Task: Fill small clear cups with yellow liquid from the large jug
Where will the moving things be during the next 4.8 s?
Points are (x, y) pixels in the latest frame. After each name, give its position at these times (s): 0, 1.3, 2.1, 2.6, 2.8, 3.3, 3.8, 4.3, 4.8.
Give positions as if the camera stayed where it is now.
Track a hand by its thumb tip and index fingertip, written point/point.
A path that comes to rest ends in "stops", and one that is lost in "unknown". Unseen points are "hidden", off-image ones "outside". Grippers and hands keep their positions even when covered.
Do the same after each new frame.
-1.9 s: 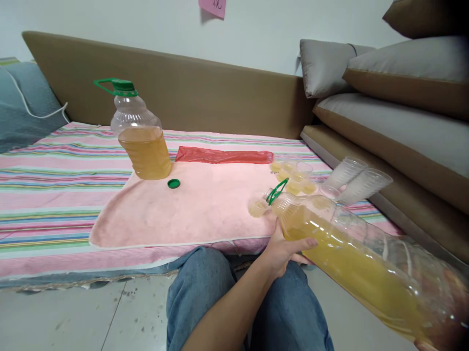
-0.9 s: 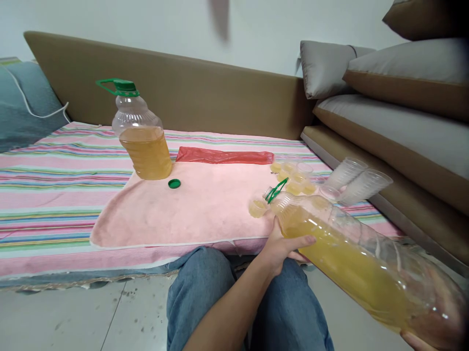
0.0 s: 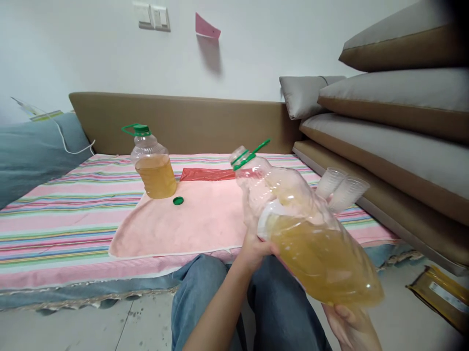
large uncapped clear jug: (308, 232) (158, 199) (155, 189) stops
small clear plastic cup: (249, 218) (249, 218) (249, 218) (251, 216) (255, 215) (295, 206) stops
left hand: (280, 252)/(265, 194) (139, 212)/(135, 171) (125, 210)/(97, 190) (240, 213)/(244, 210) (245, 210)/(249, 208) (273, 201)/(275, 202) (274, 212)/(275, 205) (275, 211)/(274, 205) (272, 203)/(268, 199)
right hand: (330, 298)/(332, 255) (170, 242)/(176, 212) (263, 196)/(267, 188) (254, 225)/(255, 214) (254, 221)/(256, 210) (292, 209)/(296, 206) (292, 209)/(299, 205) (298, 212)/(305, 210) unknown

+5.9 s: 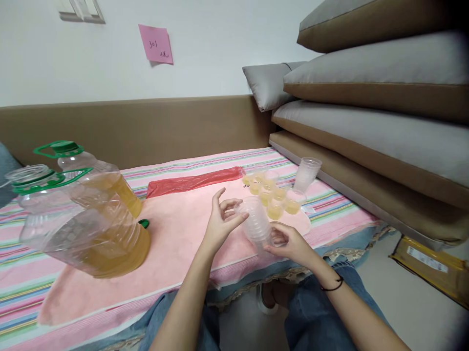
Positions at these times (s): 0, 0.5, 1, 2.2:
stack of clear plastic cups: (256, 222) (254, 222) (293, 205) (324, 186)
small clear plastic cup: hidden (235, 203) (207, 193) (248, 214)
left hand: (248, 214)/(227, 190) (233, 204)/(215, 188) (193, 191)/(177, 189) (240, 205)/(222, 194)
right hand: (263, 247)/(260, 230) (263, 248)/(261, 232) (291, 223)/(292, 210) (273, 213)/(274, 200)

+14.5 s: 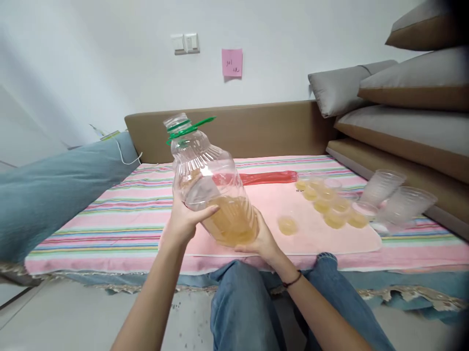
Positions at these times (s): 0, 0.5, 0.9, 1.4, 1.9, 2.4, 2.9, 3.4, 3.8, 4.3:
large uncapped clear jug: (214, 190) (193, 201) stops
small clear plastic cup: (287, 223) (287, 223) (287, 223) (287, 223) (289, 219) (286, 185) (287, 180) (288, 179) stops
left hand: (220, 208)/(188, 170) (195, 211)/(172, 178) (193, 215)/(164, 183) (275, 233)/(264, 208) (296, 226)/(281, 203) (293, 186)/(278, 175) (293, 179)/(279, 169) stops
right hand: (235, 249)/(246, 205) (201, 244)/(205, 213) (214, 237)/(221, 205) (316, 219)/(312, 210) (312, 233)/(303, 224) (303, 234)/(295, 225) (301, 235)/(293, 224) (301, 232)/(294, 222) (301, 231)/(294, 221) (327, 215)/(322, 204)

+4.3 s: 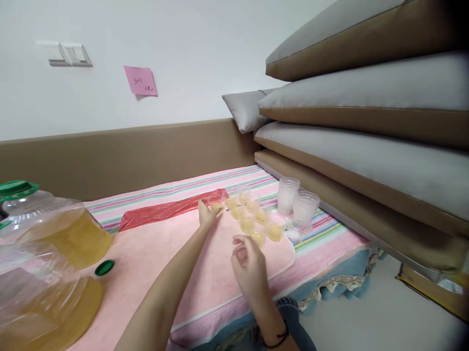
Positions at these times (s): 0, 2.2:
small clear plastic cup: (215, 206) (207, 212)
left hand: (221, 207)/(206, 198) outside
right hand: (239, 254)/(234, 241) (206, 268)/(230, 230)

